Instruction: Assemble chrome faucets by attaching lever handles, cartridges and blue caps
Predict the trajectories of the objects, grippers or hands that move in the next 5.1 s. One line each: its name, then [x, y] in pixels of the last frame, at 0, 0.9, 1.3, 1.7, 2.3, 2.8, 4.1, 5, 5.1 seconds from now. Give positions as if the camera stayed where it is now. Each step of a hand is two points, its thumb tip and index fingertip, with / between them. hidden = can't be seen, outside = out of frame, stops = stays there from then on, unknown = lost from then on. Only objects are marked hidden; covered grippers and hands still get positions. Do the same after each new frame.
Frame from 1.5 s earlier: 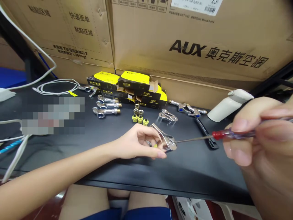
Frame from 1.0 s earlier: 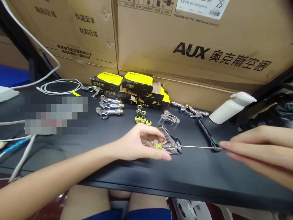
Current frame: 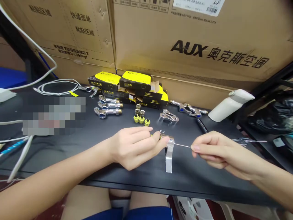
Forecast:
red and purple screwdriver: [188, 147] [183, 136] [183, 135] [183, 134] [184, 131] stops
chrome lever handle with cartridge: [168, 150] [156, 121] [159, 125] [167, 137] [164, 137] [165, 141] [177, 124] [183, 140] [182, 144]
small blue cap: hidden [166, 141] [167, 141] [173, 139] [184, 134] [183, 139] hidden hidden hidden
chrome faucet body with brass nozzle: [150, 143] [150, 143] [150, 143] [150, 143] hidden hidden [147, 145] [170, 157] [170, 155]
left hand: [157, 147]/[165, 145] [164, 136]/[161, 121] [165, 141]/[164, 126] [167, 153]/[172, 137] [167, 147]/[168, 139] [169, 151]/[167, 144] [141, 156]/[159, 142] [177, 166]/[171, 161] [176, 164]/[172, 160]
right hand: [191, 149]/[195, 160] [184, 137]/[181, 137] [168, 142]/[166, 141] [170, 142]/[168, 140] [182, 138]/[185, 135] [176, 146]/[173, 142] [183, 130]/[182, 125] [189, 148]/[191, 138] [188, 151]/[190, 141]

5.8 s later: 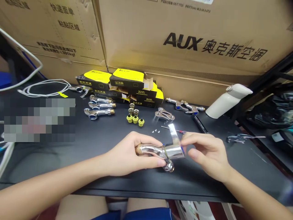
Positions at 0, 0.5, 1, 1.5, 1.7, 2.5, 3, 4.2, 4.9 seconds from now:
chrome lever handle with cartridge: [174, 149] [173, 143] [174, 146] [170, 156] [169, 160] [179, 150] [181, 157] [176, 158] [176, 164]
chrome faucet body with brass nozzle: [158, 153] [156, 147] [157, 150] [152, 159] [149, 165] [158, 144] [161, 142] [156, 139] [155, 164]
left hand: [166, 165]/[167, 156] [164, 157]/[164, 152] [165, 159]/[164, 155] [161, 167]/[154, 167] [158, 173]/[151, 175] [165, 150]/[164, 156] [165, 159]/[164, 161] [161, 153]/[156, 153] [165, 173]/[161, 168]
right hand: [186, 149]/[180, 150] [189, 151]/[180, 150] [191, 155]/[174, 155] [175, 184]/[167, 177] [168, 175]/[162, 171] [175, 153]/[178, 143] [172, 165]/[172, 138] [171, 165]/[167, 144] [180, 169]/[164, 159]

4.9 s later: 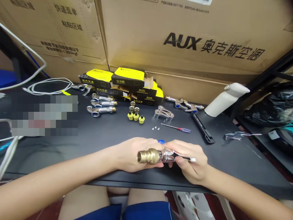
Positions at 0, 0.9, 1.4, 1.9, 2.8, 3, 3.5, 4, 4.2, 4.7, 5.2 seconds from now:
chrome lever handle with cartridge: [174, 156] [167, 141] [195, 96] hidden hidden hidden hidden hidden hidden hidden hidden
chrome faucet body with brass nozzle: [155, 156] [157, 131] [194, 85] [173, 98] stops
chrome faucet body: [101, 110] [101, 110] [101, 110] [101, 110] [106, 110] [107, 110] [107, 110] [136, 121] [140, 125] [142, 129] [142, 129]
brass hose nozzle: [137, 110] [137, 110] [137, 110] [137, 110] [137, 110] [137, 110] [140, 107] [150, 133] [154, 141] [152, 145] [156, 143]
left hand: [163, 164]/[160, 160] [160, 143]/[153, 145] [148, 115]/[152, 118] [149, 117]/[150, 121] [109, 112]/[110, 107] [104, 114]/[104, 111] [110, 107]/[113, 111] [141, 107]/[140, 118] [144, 113]/[144, 123] [149, 120]/[146, 132] [150, 119]/[147, 132]
right hand: [177, 160]/[163, 151] [171, 129]/[171, 145] [204, 95]/[200, 100] [177, 95]/[175, 96] [167, 108]/[164, 108] [145, 111]/[142, 107] [139, 109]/[139, 107] [151, 140]/[147, 130] [151, 148]/[148, 136] [157, 151]/[148, 146] [156, 151]/[147, 145]

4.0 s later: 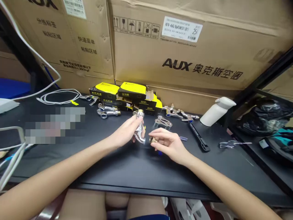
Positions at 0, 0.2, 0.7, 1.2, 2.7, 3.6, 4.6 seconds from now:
chrome faucet body: [139, 130] [143, 133] [145, 136] [145, 136] [148, 133] [147, 150] [126, 139]
brass hose nozzle: [152, 140] [156, 147] [154, 150] [157, 149] [159, 147] [160, 149] [108, 143]
left hand: [145, 118]/[144, 127] [147, 123]/[147, 131] [151, 129]/[149, 139] [152, 128]/[150, 139] [155, 132]/[152, 135] [156, 155]/[152, 152] [130, 143]/[129, 141]
right hand: [153, 146]/[150, 137] [153, 153]/[150, 142] [158, 156]/[152, 150] [158, 156]/[150, 150] [157, 152]/[154, 142] [155, 157]/[153, 148] [171, 125]/[170, 123]

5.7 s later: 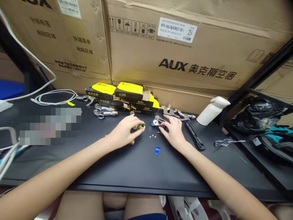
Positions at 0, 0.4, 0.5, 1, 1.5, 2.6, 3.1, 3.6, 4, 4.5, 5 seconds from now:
yellow valve cartridge: [142, 127] [145, 126] [147, 128] [145, 139] [147, 139] hidden hidden [145, 146] [147, 148] stops
chrome lever handle: [157, 123] [159, 121] [161, 124] [154, 134] [154, 132] [152, 137] [153, 142] [154, 143] [154, 145] [153, 145] [155, 143]
small silver screw: hidden hidden hidden hidden hidden hidden hidden [172, 134] [160, 147] [157, 147] [157, 146]
left hand: [144, 130]/[146, 127] [147, 131]/[151, 125] [149, 134]/[149, 126] [151, 144]/[150, 130] [153, 146]/[154, 132] [152, 148]/[155, 137] [153, 153]/[157, 139] [155, 156]/[159, 142] [157, 159]/[161, 145] stops
right hand: [161, 127]/[161, 127] [165, 129]/[163, 126] [168, 132]/[167, 127] [168, 143]/[162, 134] [168, 142]/[164, 133] [158, 137]/[154, 135] [159, 135]/[157, 136] [170, 137]/[172, 129] [164, 151]/[160, 147] [164, 152]/[157, 150] [175, 130]/[169, 125]

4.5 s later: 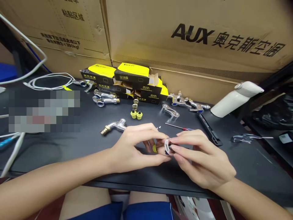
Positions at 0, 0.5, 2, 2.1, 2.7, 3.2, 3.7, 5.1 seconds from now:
red and purple screwdriver: [181, 128] [181, 128] [225, 138] [222, 139] [215, 134] [214, 134] [213, 136] hidden
yellow valve cartridge: [155, 149] [156, 150] [154, 156] [154, 156] [155, 157] [155, 155] [155, 155] [151, 144]
chrome lever handle: [167, 147] [172, 145] [171, 155] [171, 154] [172, 153] [171, 151] [171, 151] [165, 142]
left hand: [167, 159]/[172, 144] [169, 161]/[172, 144] [165, 164]/[173, 152] [165, 164]/[173, 152] [167, 162]/[171, 155] [167, 161]/[169, 152] [167, 162]/[172, 153] [163, 152]/[167, 139]
right hand: [178, 153]/[170, 152] [193, 123]/[185, 117] [258, 132]/[237, 132] [254, 133]/[234, 133] [230, 127]/[255, 101] [270, 120]/[253, 112] [270, 121]/[252, 114] unknown

